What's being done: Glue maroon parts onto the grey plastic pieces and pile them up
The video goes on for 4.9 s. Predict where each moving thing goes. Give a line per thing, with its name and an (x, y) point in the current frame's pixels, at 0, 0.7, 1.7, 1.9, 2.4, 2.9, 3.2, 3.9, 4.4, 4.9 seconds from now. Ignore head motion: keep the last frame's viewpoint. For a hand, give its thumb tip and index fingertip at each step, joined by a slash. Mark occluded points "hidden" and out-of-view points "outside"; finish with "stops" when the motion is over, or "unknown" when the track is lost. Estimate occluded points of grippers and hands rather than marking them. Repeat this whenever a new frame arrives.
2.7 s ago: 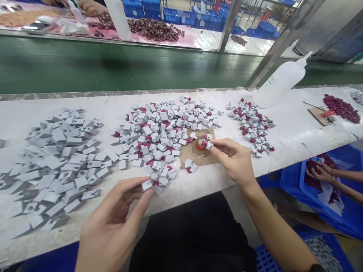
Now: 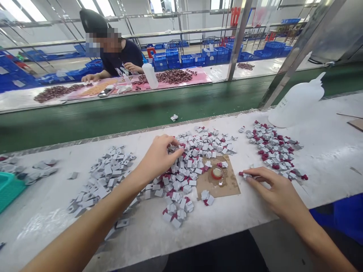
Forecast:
grey piece with maroon part: (244, 175) (242, 171) (247, 173) (246, 174) (246, 175) (243, 172) (228, 171) (225, 171) (229, 177) (225, 184)
grey plastic piece: hidden hidden hidden hidden hidden (168, 212) (182, 214) (205, 200) (212, 179) (217, 182)
left hand: (184, 148)/(179, 151) (180, 155)/(174, 155) (154, 167)/(154, 156) (129, 190)/(131, 184) (140, 193)/(144, 188) (163, 210)/(165, 210) (184, 219)/(180, 219) (212, 207)/(209, 197) (219, 185)/(218, 180) (227, 189)/(226, 185)
right hand: (246, 176)/(242, 173) (247, 175)/(243, 172) (249, 178)/(247, 173) (249, 180)/(247, 174) (248, 180)/(246, 175) (242, 178)/(242, 172) (231, 178)/(227, 173) (228, 178)/(223, 173) (232, 184)/(229, 176) (229, 192)/(227, 185)

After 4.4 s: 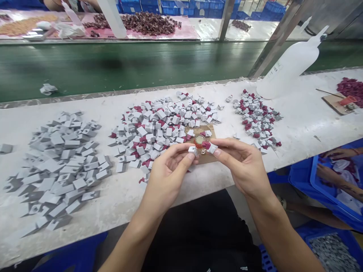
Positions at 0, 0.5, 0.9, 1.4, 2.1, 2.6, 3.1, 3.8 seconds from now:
grey piece with maroon part: (210, 147) (205, 154) (207, 132) (163, 76) (144, 81) stops
grey plastic piece: (193, 150) (198, 153) (201, 130) (160, 77) (140, 82) stops
grey piece with maroon part: hidden hidden hidden hidden (243, 104) (231, 159) (228, 158) (206, 142)
left hand: (198, 151)/(197, 147) (206, 154)/(205, 151) (205, 131)/(206, 130) (170, 68)/(162, 72) (158, 70)/(150, 69) (89, 178)/(87, 171) unknown
right hand: (212, 149)/(209, 141) (208, 157)/(207, 149) (221, 134)/(219, 126) (247, 117)/(240, 111) (242, 99)/(238, 100) (233, 161)/(231, 154) (230, 161)/(228, 156) (210, 144)/(204, 139)

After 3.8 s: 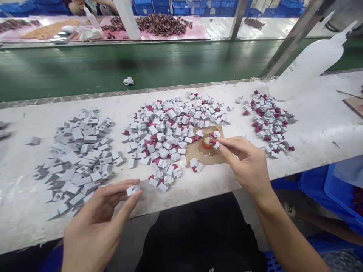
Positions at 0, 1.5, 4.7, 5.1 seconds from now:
grey piece with maroon part: (215, 143) (228, 155) hidden hidden
grey plastic piece: (133, 190) (220, 153) hidden hidden
grey piece with maroon part: hidden hidden (216, 143) (226, 147)
grey plastic piece: hidden hidden (142, 182) (207, 147)
left hand: (142, 190)/(135, 186) (234, 168)/(227, 155) (145, 186)/(140, 178) (216, 150)/(210, 142)
right hand: (219, 145)/(214, 140) (227, 158)/(224, 150) (218, 146)/(217, 141) (229, 150)/(226, 142)

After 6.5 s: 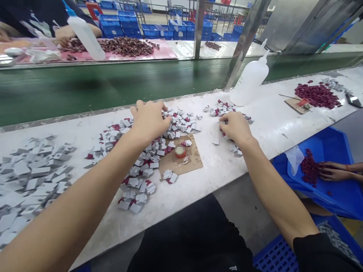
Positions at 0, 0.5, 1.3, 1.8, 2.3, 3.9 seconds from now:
grey piece with maroon part: hidden (196, 139) (211, 170) (182, 157) (180, 153) (154, 92)
grey plastic piece: hidden hidden hidden (93, 207) (136, 178) (151, 92)
left hand: (171, 117)/(169, 117) (196, 147)/(193, 138) (93, 202)/(89, 197) (106, 205)/(97, 203) (147, 179)/(141, 177) (163, 79)/(160, 81)
right hand: (220, 125)/(215, 123) (198, 134)/(196, 131) (213, 172)/(213, 169) (188, 158)/(182, 155) (186, 155)/(179, 152) (205, 111)/(197, 109)

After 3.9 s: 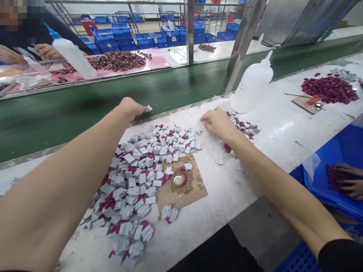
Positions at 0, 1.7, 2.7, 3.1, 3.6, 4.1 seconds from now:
grey piece with maroon part: (149, 109) (94, 141) stops
grey plastic piece: (146, 110) (88, 144) stops
grey piece with maroon part: hidden (191, 186) (192, 183) (197, 184) (200, 181) (199, 184)
grey plastic piece: hidden (99, 246) (162, 222) (163, 225) (164, 229) (148, 251)
left hand: (158, 95)/(154, 97) (115, 253)/(104, 237) (169, 226)/(166, 218) (170, 230)/(166, 223) (168, 235)/(166, 224) (152, 254)/(147, 249)
right hand: (207, 124)/(198, 122) (190, 190)/(191, 177) (190, 189)/(193, 176) (198, 189)/(203, 184) (200, 186)/(202, 176) (206, 187)/(199, 183)

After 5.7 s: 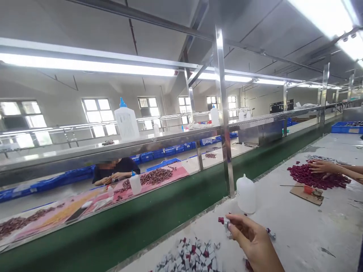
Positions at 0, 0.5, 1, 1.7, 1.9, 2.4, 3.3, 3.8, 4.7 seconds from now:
grey piece with maroon part: (224, 221) (261, 223) (311, 224) outside outside outside outside outside outside
white wiping cloth: hidden (206, 125) (251, 188) outside outside (261, 271) outside outside outside

